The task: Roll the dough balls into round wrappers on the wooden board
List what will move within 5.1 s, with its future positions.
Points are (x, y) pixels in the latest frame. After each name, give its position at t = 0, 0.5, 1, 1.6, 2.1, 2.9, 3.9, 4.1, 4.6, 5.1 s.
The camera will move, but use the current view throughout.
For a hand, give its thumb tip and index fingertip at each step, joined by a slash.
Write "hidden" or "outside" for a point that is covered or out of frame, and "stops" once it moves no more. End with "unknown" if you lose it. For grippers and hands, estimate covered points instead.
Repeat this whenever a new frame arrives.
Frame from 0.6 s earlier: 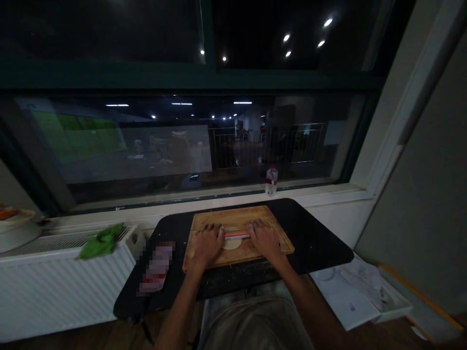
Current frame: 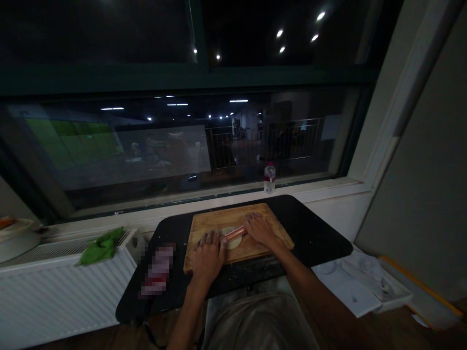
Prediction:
rolling pin with red label: (233, 234) (231, 236) (236, 236) (237, 234) (234, 233) (231, 219) stops
left hand: (223, 240)/(219, 232) (227, 243)/(220, 232) (226, 241)/(222, 229) (224, 234)/(224, 226) (230, 244)/(224, 226) (233, 243)/(227, 223) (232, 243)/(229, 223) (234, 243)/(230, 223) (233, 241)/(230, 224) (231, 243)/(233, 231)
right hand: (245, 220)/(243, 219) (238, 215)/(237, 216) (246, 223)/(246, 220) (248, 229)/(247, 220) (250, 235)/(246, 225) (251, 224)/(248, 217) stops

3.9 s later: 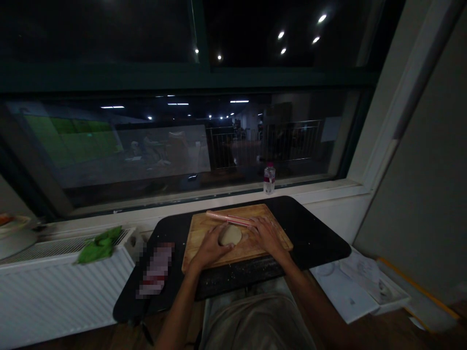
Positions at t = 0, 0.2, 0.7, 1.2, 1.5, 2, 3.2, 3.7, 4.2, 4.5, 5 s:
rolling pin with red label: (232, 220) (233, 220) (231, 223) (230, 222) (230, 224) (231, 232) (231, 244) (231, 238) (231, 233) (231, 239) (232, 244)
left hand: (231, 243)/(229, 224) (232, 244)/(229, 224) (232, 241)/(229, 225) (229, 244)/(232, 232) (230, 243)/(235, 239) (212, 229)/(214, 221) (214, 240)/(215, 231) (214, 234)/(215, 227) (213, 227)/(215, 220) (213, 235)/(213, 227) (213, 241)/(212, 233)
right hand: (251, 226)/(247, 219) (251, 227)/(247, 219) (250, 227)/(246, 220) (250, 227)/(247, 221) (249, 228)/(246, 221) (245, 225)/(244, 228) (247, 233)/(244, 229) (245, 226)/(242, 224) (242, 220)/(240, 217) (244, 227)/(241, 222) (247, 232)/(243, 226)

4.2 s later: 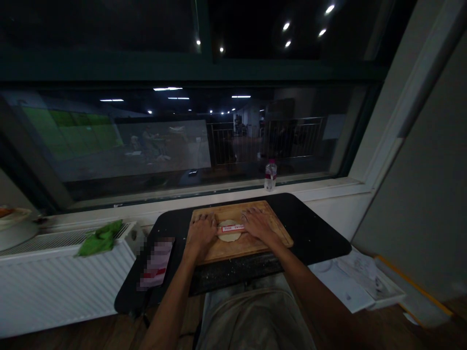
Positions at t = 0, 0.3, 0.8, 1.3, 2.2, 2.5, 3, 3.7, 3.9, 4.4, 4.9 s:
rolling pin with red label: (231, 228) (231, 235) (232, 239) (232, 241) (230, 231) (229, 230) (226, 234) (224, 239) (225, 237) (231, 230) (235, 229)
left hand: (214, 223)/(215, 216) (213, 230)/(213, 222) (213, 236)/(212, 229) (213, 240)/(213, 231) (214, 219)/(214, 214) (215, 216)/(215, 215) (212, 222)/(218, 214) (210, 222)/(215, 216) (210, 222)/(215, 215) (217, 219)/(221, 218) (233, 223)/(233, 221)
right hand: (242, 216)/(240, 213) (245, 223)/(241, 218) (247, 228)/(243, 222) (247, 231)/(243, 223) (240, 218)/(241, 217) (241, 222)/(242, 218) (237, 232)/(239, 219) (234, 248)/(235, 230) (236, 238)/(237, 226) (242, 236)/(236, 226) (245, 233)/(237, 225)

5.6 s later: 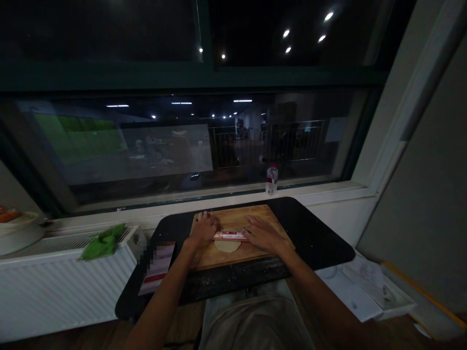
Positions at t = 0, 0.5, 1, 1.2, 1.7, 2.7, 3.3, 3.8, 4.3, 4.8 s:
rolling pin with red label: (231, 236) (231, 238) (230, 242) (229, 244) (228, 247) (229, 241) (230, 235) (228, 238) (224, 243) (224, 245)
left hand: (216, 226)/(217, 222) (214, 225)/(216, 221) (211, 232)/(215, 226) (211, 232)/(215, 227) (210, 236)/(214, 228) (209, 231)/(212, 226) (214, 225)/(215, 219) (214, 225)/(219, 217) unknown
right hand: (241, 230)/(240, 229) (247, 228)/(246, 220) (247, 234)/(247, 229) (247, 236)/(246, 232) (246, 241)/(245, 234) (245, 231)/(244, 228) (247, 225)/(247, 223) (241, 236)/(243, 232) (237, 248)/(239, 235) (237, 255)/(236, 238)

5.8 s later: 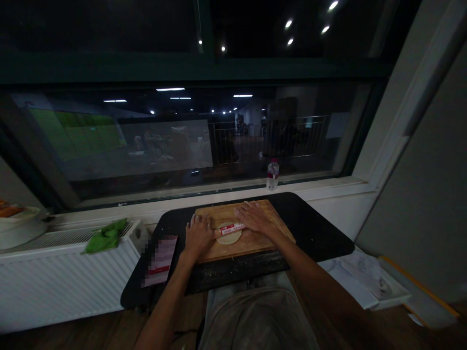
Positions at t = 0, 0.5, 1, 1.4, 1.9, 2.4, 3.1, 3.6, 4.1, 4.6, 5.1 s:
left hand: (209, 224)/(210, 217) (216, 236)/(216, 225) (225, 241)/(220, 229) (231, 244)/(224, 230) (230, 241)/(223, 225) (240, 238)/(228, 219) (229, 245)/(237, 218) (236, 241)/(235, 222) (235, 240)/(234, 223) (219, 230)/(222, 221) (220, 232)/(220, 225)

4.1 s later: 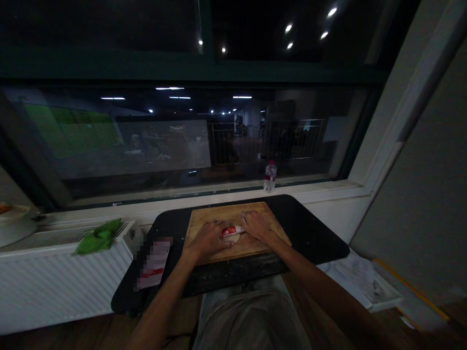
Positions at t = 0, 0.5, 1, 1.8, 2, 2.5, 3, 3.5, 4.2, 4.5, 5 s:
rolling pin with red label: (232, 230) (230, 231) (231, 235) (235, 239) (235, 238) (229, 230) (226, 225) (226, 228) (225, 234) (225, 237) (225, 241)
left hand: (231, 242)/(231, 224) (215, 232)/(218, 223) (216, 234)/(216, 227) (218, 240)/(216, 230) (217, 237)/(216, 228) (213, 220)/(213, 213) (210, 206)/(211, 202) (209, 217)/(212, 212) unknown
right hand: (242, 217)/(243, 218) (241, 218)/(238, 210) (244, 220)/(242, 218) (249, 228)/(247, 220) (249, 227)/(247, 220) (242, 215)/(240, 211) (240, 209)/(241, 207) (241, 215)/(239, 209) (241, 226)/(241, 222) (241, 233)/(240, 226) (243, 241)/(241, 229)

